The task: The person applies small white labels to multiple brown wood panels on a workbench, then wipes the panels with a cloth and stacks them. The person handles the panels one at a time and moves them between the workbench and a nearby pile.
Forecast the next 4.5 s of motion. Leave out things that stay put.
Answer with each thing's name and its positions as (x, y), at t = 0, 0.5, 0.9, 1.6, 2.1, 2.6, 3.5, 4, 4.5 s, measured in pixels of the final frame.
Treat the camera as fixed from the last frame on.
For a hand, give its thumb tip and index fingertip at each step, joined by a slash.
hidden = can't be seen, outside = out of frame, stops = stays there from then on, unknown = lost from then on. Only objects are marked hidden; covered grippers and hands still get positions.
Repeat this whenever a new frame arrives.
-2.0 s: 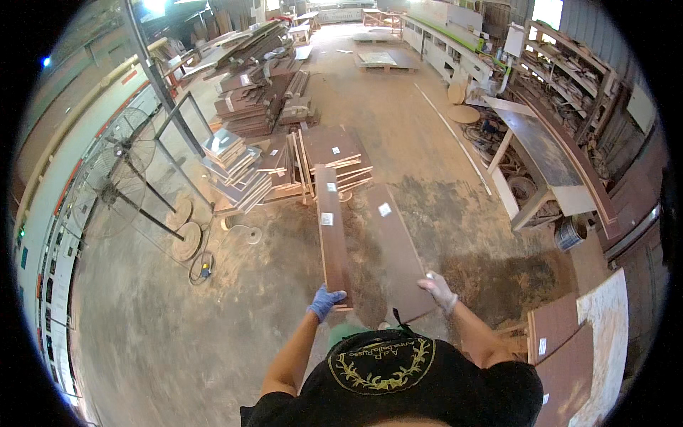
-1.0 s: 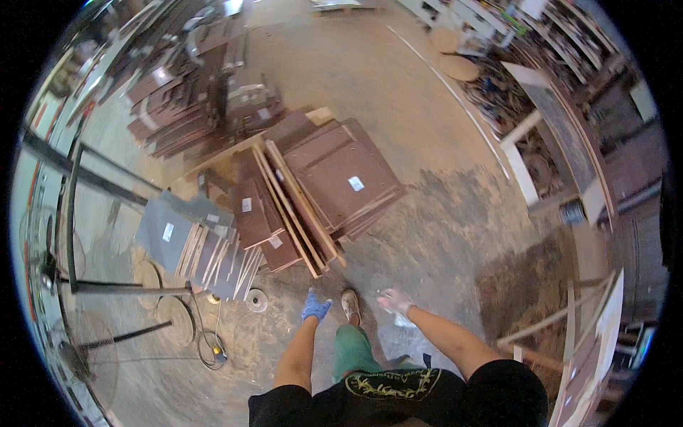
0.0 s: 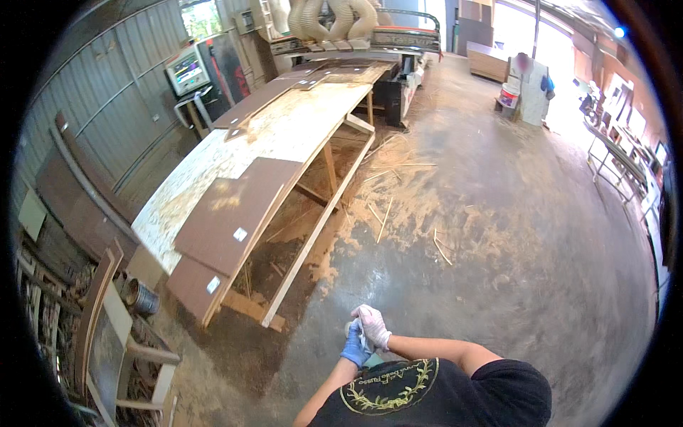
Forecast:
crumpled white cloth or paper: (365, 337) (379, 225) (382, 152) (374, 93) (367, 78) stops
small rectangular brown panel: hidden (309, 83) (309, 83) (309, 83) (309, 83) (312, 84) (312, 75) (322, 85) (329, 91)
pair of thin brown strips: hidden hidden hidden (310, 80) (310, 80) (310, 80) (310, 80) (310, 87) (311, 100)
left hand: (356, 318)/(368, 317) (380, 216)/(385, 218) (369, 156)/(379, 156) (322, 109)/(323, 112) (306, 102)/(309, 104) (299, 98)/(301, 100) (311, 86)/(298, 84) (322, 94)/(308, 91) (327, 81)/(319, 77)
right hand: (359, 309)/(353, 315) (381, 202)/(377, 205) (375, 143)/(377, 142) (372, 85)/(372, 88) (365, 73)/(367, 75) (372, 68)/(370, 69) (366, 76)/(368, 78) (365, 76)/(366, 78) (373, 75)/(371, 77)

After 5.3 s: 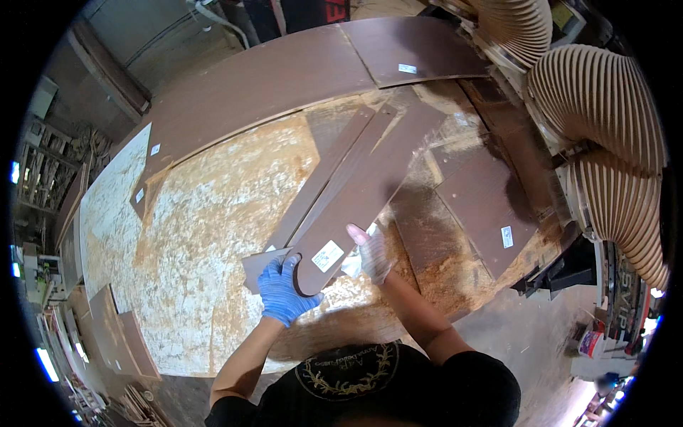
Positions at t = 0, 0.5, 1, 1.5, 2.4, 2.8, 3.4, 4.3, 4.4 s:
crumpled white cloth or paper: (355, 262) (365, 283) (499, 296) (486, 273) (510, 238) (503, 233) (401, 334) (387, 345) (385, 352)
small rectangular brown panel: (265, 269) (313, 277) (496, 228) (525, 195) (480, 220) (465, 230) (376, 292) (374, 295) (370, 305)
pair of thin brown strips: (329, 179) (338, 194) (314, 223) (338, 246) (363, 235) (395, 203) (335, 240) (357, 217) (351, 226)
long narrow brown board: (368, 197) (332, 172) (334, 183) (350, 197) (397, 182) (434, 155) (373, 225) (406, 228) (398, 238)
stack of squarish brown panels: (483, 203) (483, 203) (483, 203) (483, 203) (466, 202) (479, 201) (416, 255) (408, 282) (402, 291)
left hand: (320, 292)/(294, 251) (291, 241)/(274, 217) (305, 246)/(293, 230) (330, 262)/(326, 244) (357, 269)/(363, 250) (404, 222)/(404, 207) (308, 287)/(315, 259) (330, 258)/(334, 239) (322, 269)/(325, 247)
right hand: (350, 224)/(350, 212) (340, 274)/(346, 258) (517, 269)/(507, 266) (502, 240)/(497, 246) (517, 207)/(527, 212) (498, 205)/(504, 212) (400, 296)/(409, 290) (397, 313)/(396, 307) (391, 323)/(392, 316)

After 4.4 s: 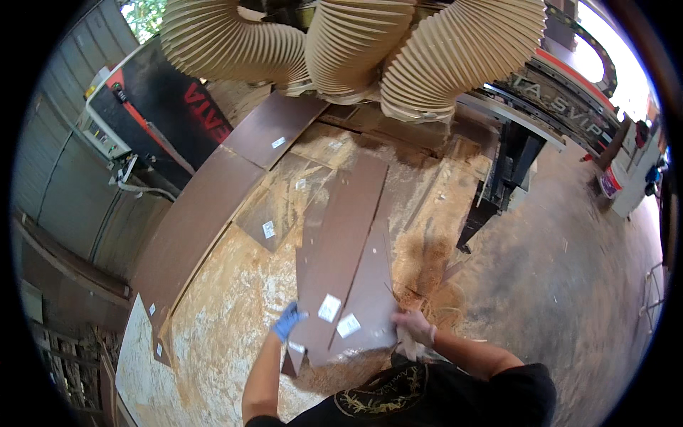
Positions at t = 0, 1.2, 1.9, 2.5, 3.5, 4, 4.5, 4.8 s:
crumpled white cloth or paper: (409, 344) (404, 366) outside outside hidden hidden hidden hidden
small rectangular brown panel: (360, 315) (357, 413) outside outside hidden hidden hidden hidden
pair of thin brown strips: (320, 275) outside outside hidden hidden hidden hidden hidden
long narrow brown board: (345, 254) outside outside outside hidden hidden hidden hidden
stack of squarish brown panels: (350, 280) (305, 398) outside hidden hidden hidden hidden hidden
left hand: (308, 314)/(305, 300) outside outside outside unknown
right hand: (391, 318)/(391, 314) (371, 368)/(368, 358) outside outside unknown

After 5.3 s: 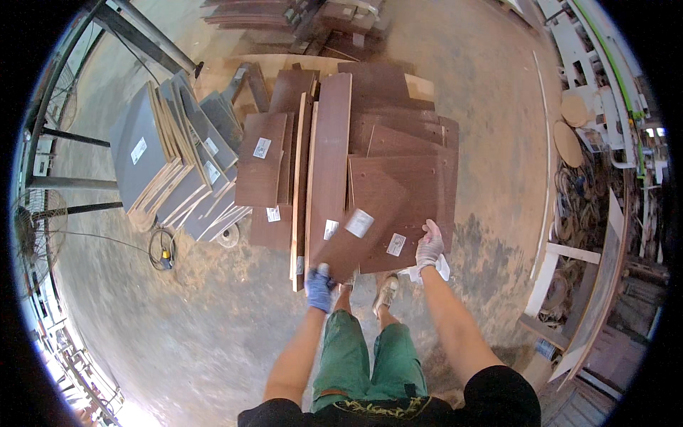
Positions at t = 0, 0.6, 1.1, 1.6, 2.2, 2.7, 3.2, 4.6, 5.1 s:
crumpled white cloth or paper: (427, 271) (417, 330) outside (496, 412) outside (500, 420) (492, 421) outside outside
small rectangular brown panel: (357, 226) (274, 193) hidden hidden hidden hidden hidden hidden hidden
stack of squarish brown panels: (397, 208) (391, 190) (391, 190) (391, 190) (391, 190) (391, 190) (391, 190) (391, 190) hidden
large square brown panel: outside outside outside outside outside outside outside outside (478, 356)
left hand: (323, 264)/(319, 261) (323, 271)/(322, 263) outside/(455, 420) (494, 417)/(497, 413) outside (496, 424)/(492, 422) (490, 424)/(487, 422) outside outside
right hand: (428, 231)/(429, 219) (461, 314)/(460, 306) outside outside outside outside outside outside (514, 347)/(503, 339)

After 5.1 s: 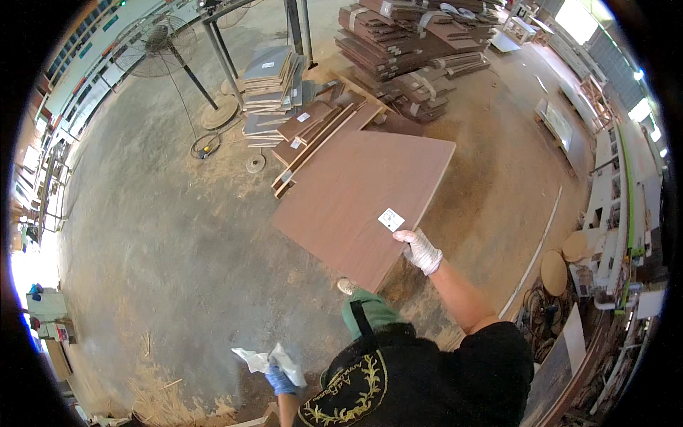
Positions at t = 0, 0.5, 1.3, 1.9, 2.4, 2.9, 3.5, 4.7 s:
crumpled white cloth or paper: (269, 363) (278, 379) outside outside outside outside outside hidden
large square brown panel: (365, 201) (359, 172) hidden hidden hidden hidden hidden hidden
left hand: (271, 359)/(274, 354) (278, 372)/(276, 371) outside outside outside outside outside outside
right hand: (397, 237)/(391, 229) (382, 222)/(387, 223) (270, 304)/(269, 302) (204, 386)/(201, 381) outside outside outside outside

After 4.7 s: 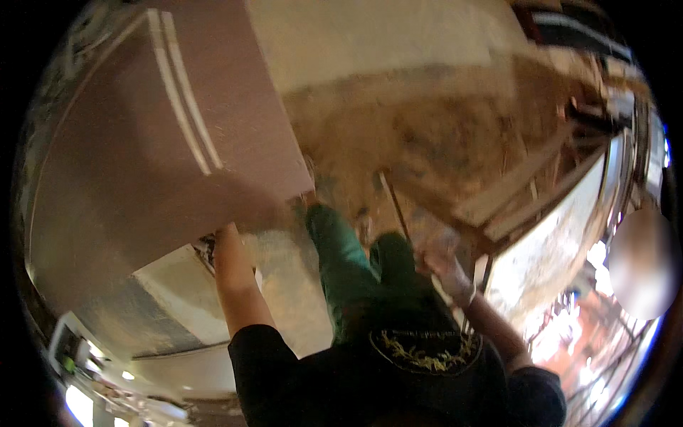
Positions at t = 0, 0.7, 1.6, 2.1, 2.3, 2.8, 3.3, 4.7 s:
large rectangular brown panel: (615, 174) (615, 174) (615, 174) (615, 174) (615, 174) (617, 173) (619, 179) (391, 389)
left hand: (192, 164)/(185, 168) (269, 215)/(250, 211) outside outside (549, 19)/(548, 17) (584, 74)/(581, 72) (603, 131)/(605, 131) (486, 295)/(473, 288)
right hand: (430, 256)/(422, 247) (425, 252)/(415, 242) (556, 127)/(549, 123) (598, 145)/(587, 140) (601, 151)/(591, 146) (588, 151)/(580, 147) (581, 162)/(572, 167) (307, 323)/(301, 309)

